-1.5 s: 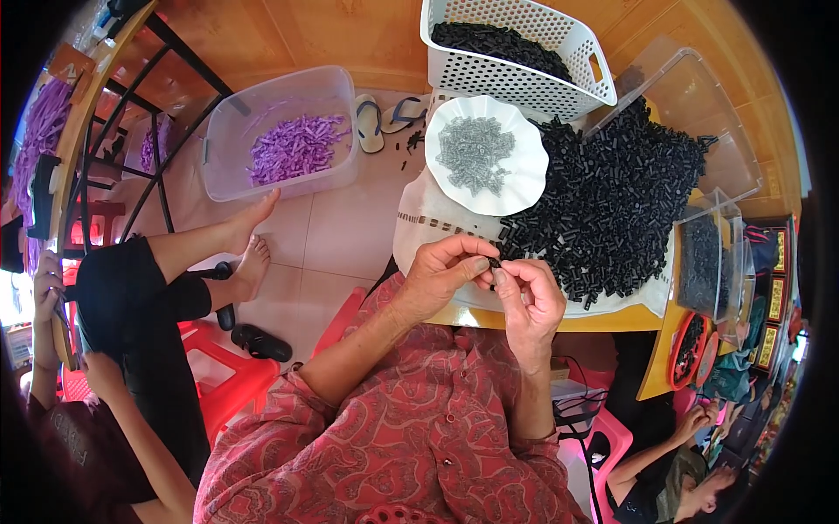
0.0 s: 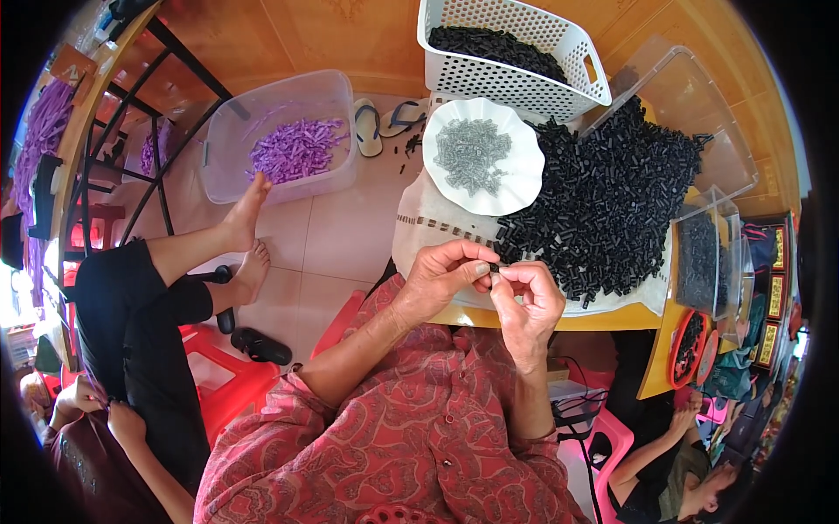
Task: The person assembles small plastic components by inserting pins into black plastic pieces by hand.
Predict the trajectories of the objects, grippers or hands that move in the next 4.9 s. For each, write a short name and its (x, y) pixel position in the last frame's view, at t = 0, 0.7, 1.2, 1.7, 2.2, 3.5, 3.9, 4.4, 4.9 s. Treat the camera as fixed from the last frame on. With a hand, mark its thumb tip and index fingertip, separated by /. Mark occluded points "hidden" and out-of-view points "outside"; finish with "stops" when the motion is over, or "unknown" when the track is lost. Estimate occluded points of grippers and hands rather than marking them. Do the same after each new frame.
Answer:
left hand: (482, 266)/(493, 259) (480, 264)/(491, 258) (477, 257)/(488, 250) (474, 256)/(487, 244) (475, 257)/(487, 246) (474, 253)/(487, 243) (473, 256)/(487, 245) (477, 254)/(485, 222) (477, 255)/(488, 231)
right hand: (499, 279)/(507, 274) (494, 275)/(499, 270) (492, 271)/(499, 265) (496, 273)/(498, 260) (493, 270)/(495, 265) (493, 267)/(494, 260) (495, 265)/(497, 261) (492, 263)/(494, 237) (490, 268)/(490, 245)

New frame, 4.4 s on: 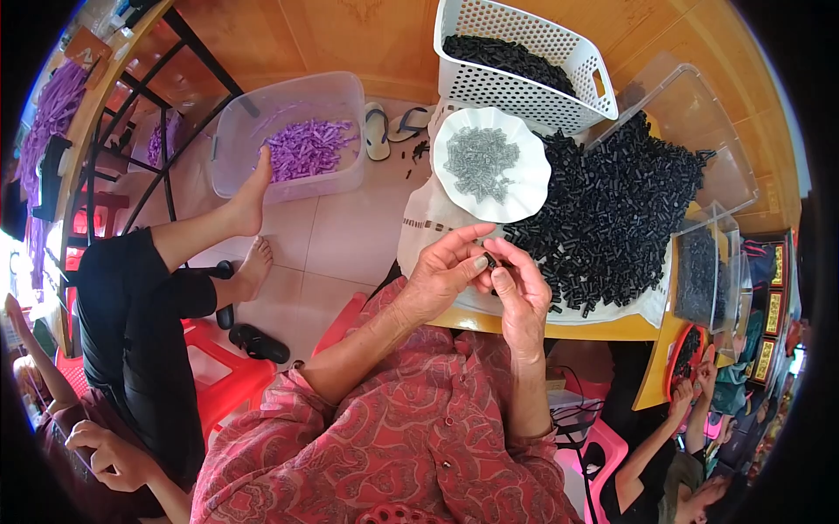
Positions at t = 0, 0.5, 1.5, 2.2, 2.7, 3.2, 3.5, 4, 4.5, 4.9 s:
left hand: (483, 260)/(492, 229) (483, 260)/(495, 238) (495, 284)/(498, 251) (483, 257)/(496, 240) (478, 254)/(489, 243) (477, 254)/(487, 244) (476, 254)/(486, 244) (474, 252)/(483, 243) (476, 254)/(485, 244) (470, 249)/(482, 240)
right hand: (498, 269)/(500, 243) (495, 273)/(496, 251) (499, 275)/(504, 256) (502, 272)/(502, 260) (507, 269)/(508, 257) (499, 273)/(502, 264) (497, 271)/(498, 265) (491, 268)/(494, 260) stops

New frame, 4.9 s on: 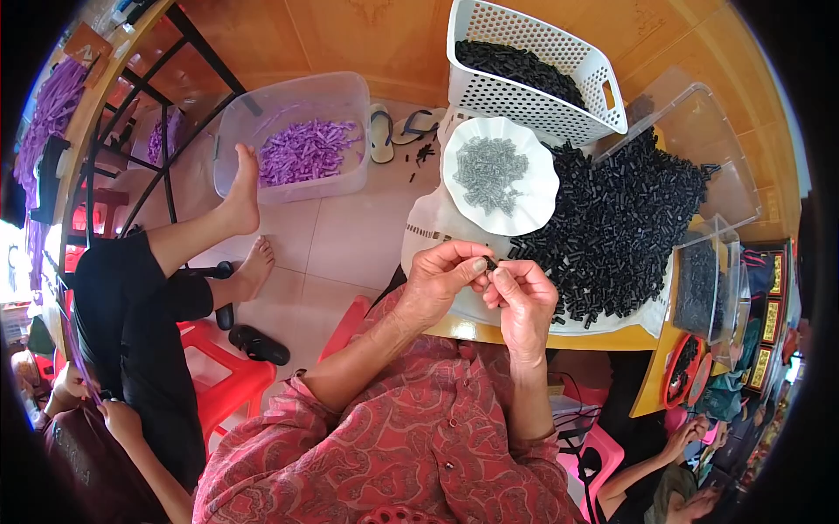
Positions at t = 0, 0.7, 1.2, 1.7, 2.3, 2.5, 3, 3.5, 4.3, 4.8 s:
left hand: (478, 261)/(489, 252) (473, 256)/(486, 245) (473, 254)/(485, 242) (471, 252)/(479, 231) (472, 257)/(482, 230) (482, 273)/(490, 233) (489, 286)/(493, 246) (493, 284)/(498, 244) (479, 264)/(493, 244) (481, 273)/(495, 249)
right hand: (500, 272)/(499, 271) (492, 272)/(497, 265) (487, 270)/(498, 239) (481, 268)/(487, 239) (482, 263)/(490, 239) (488, 267)/(496, 244) (490, 275)/(500, 255) (493, 274)/(503, 252) (498, 279)/(501, 255) (510, 277)/(508, 258)

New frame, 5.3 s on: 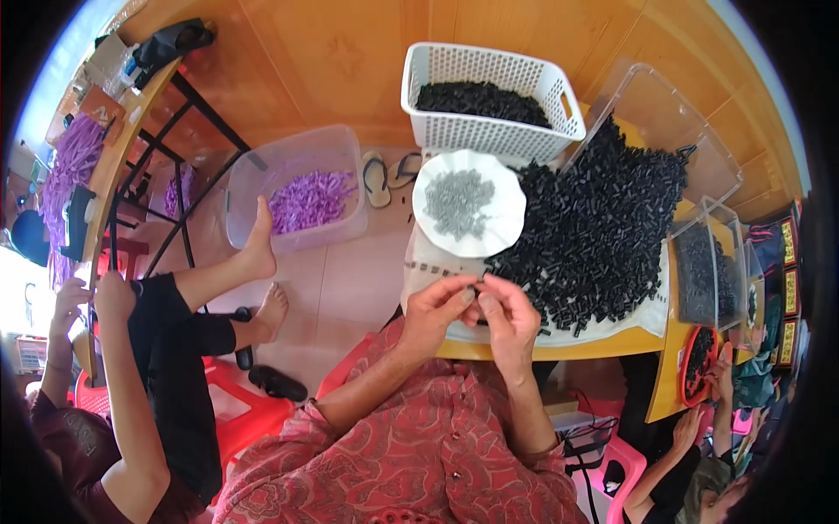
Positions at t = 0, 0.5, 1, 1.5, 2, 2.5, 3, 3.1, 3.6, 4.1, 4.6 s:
black plastic housing: hidden hidden hidden hidden hidden (527, 318) (523, 304) (511, 315) (491, 322) (486, 313) (466, 287)
left hand: (467, 296)/(476, 278) (485, 139)/(487, 137) (499, 194)/(496, 185) (480, 294)/(485, 286) (476, 310)/(479, 302) (475, 309)/(480, 301) (479, 313)/(485, 304) (487, 321)/(495, 310) (483, 329)/(494, 314) (477, 317)/(489, 300) (459, 294)/(469, 278)
right hand: (489, 296)/(489, 280) (499, 304)/(499, 294) (472, 333)/(474, 326) (512, 343)/(515, 341) (520, 316)/(531, 308) (524, 314)/(531, 308) (525, 313)/(531, 313) (515, 322)/(520, 321) (521, 320)/(522, 314) (524, 304)/(528, 297) (513, 285)/(518, 276)

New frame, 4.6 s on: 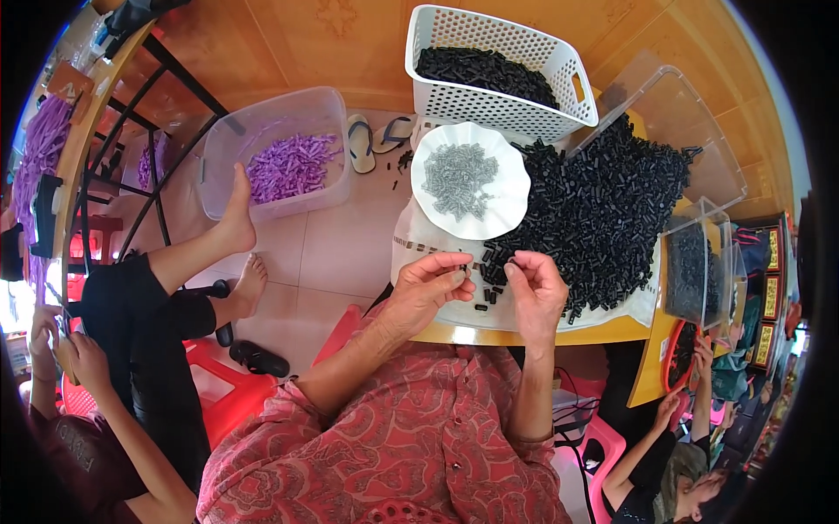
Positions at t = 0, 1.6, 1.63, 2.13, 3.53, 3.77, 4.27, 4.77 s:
right hand: (512, 267)/(518, 258) (500, 243)/(493, 233) (500, 243)/(494, 233) (506, 240)/(499, 235) (488, 266)/(482, 248) (492, 270)/(487, 253) (490, 276)/(489, 261) (489, 277)/(486, 264)

